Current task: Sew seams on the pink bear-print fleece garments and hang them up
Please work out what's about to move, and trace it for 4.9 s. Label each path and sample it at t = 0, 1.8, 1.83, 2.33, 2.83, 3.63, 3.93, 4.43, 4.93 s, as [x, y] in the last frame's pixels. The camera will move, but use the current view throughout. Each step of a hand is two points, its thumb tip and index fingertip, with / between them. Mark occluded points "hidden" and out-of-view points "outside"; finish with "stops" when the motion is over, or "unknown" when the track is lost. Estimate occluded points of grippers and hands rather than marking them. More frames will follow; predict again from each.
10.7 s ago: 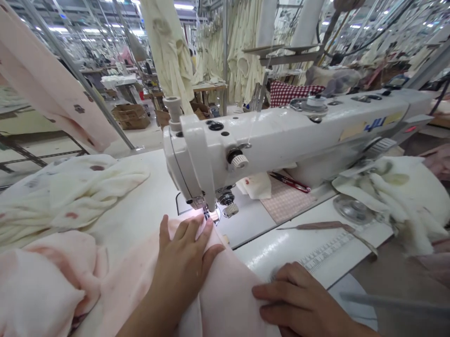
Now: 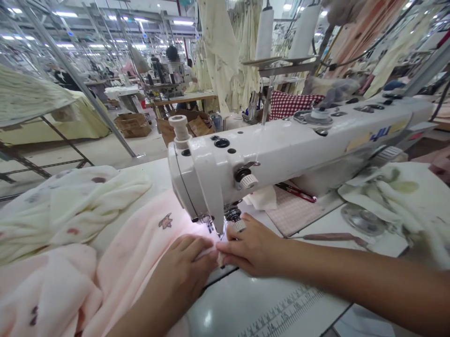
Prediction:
pink bear-print fleece garment: [127, 267] hidden hidden hidden outside outside outside outside outside

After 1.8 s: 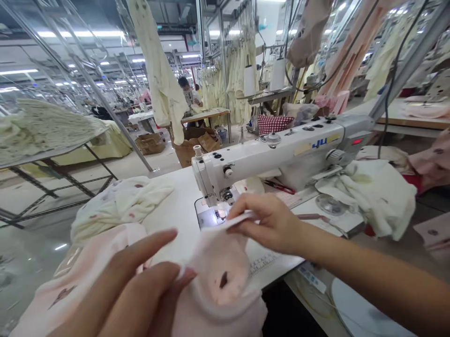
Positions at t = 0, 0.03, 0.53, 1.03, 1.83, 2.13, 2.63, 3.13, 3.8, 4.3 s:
pink bear-print fleece garment: [169, 290] [187, 292] [170, 263] [169, 268] [165, 272] [156, 262] [156, 256] [156, 266] [164, 246] [167, 241]
right hand: [227, 228]/[228, 228] [224, 241]/[220, 232] [235, 298]/[226, 248] [235, 285]/[227, 282] [231, 269]/[228, 270] [237, 287]/[222, 282] [231, 275]/[229, 283] [239, 273]/[239, 280] [233, 243]/[229, 247] [230, 238]/[227, 241]

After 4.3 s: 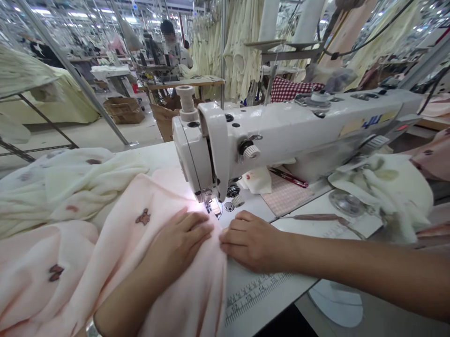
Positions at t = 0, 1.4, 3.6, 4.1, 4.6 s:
pink bear-print fleece garment: [127, 257] [119, 285] [127, 245] [89, 263] [129, 291]
left hand: [205, 234]/[215, 231] outside/[143, 292] [201, 231]/[210, 222] [170, 247]/[189, 228] unknown
right hand: [229, 248]/[223, 250] [226, 264]/[212, 245] unknown

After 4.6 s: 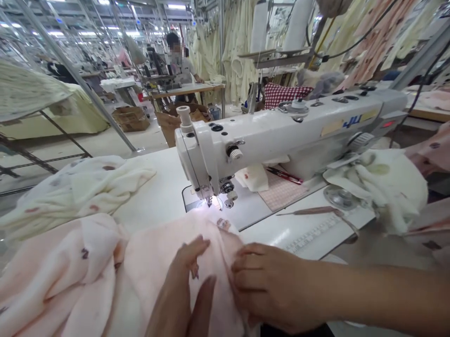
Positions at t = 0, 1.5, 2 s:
pink bear-print fleece garment: [144, 271] [144, 257] [149, 256]
right hand: [246, 305]/[242, 294] [229, 215]/[220, 211] [227, 228]/[219, 208]

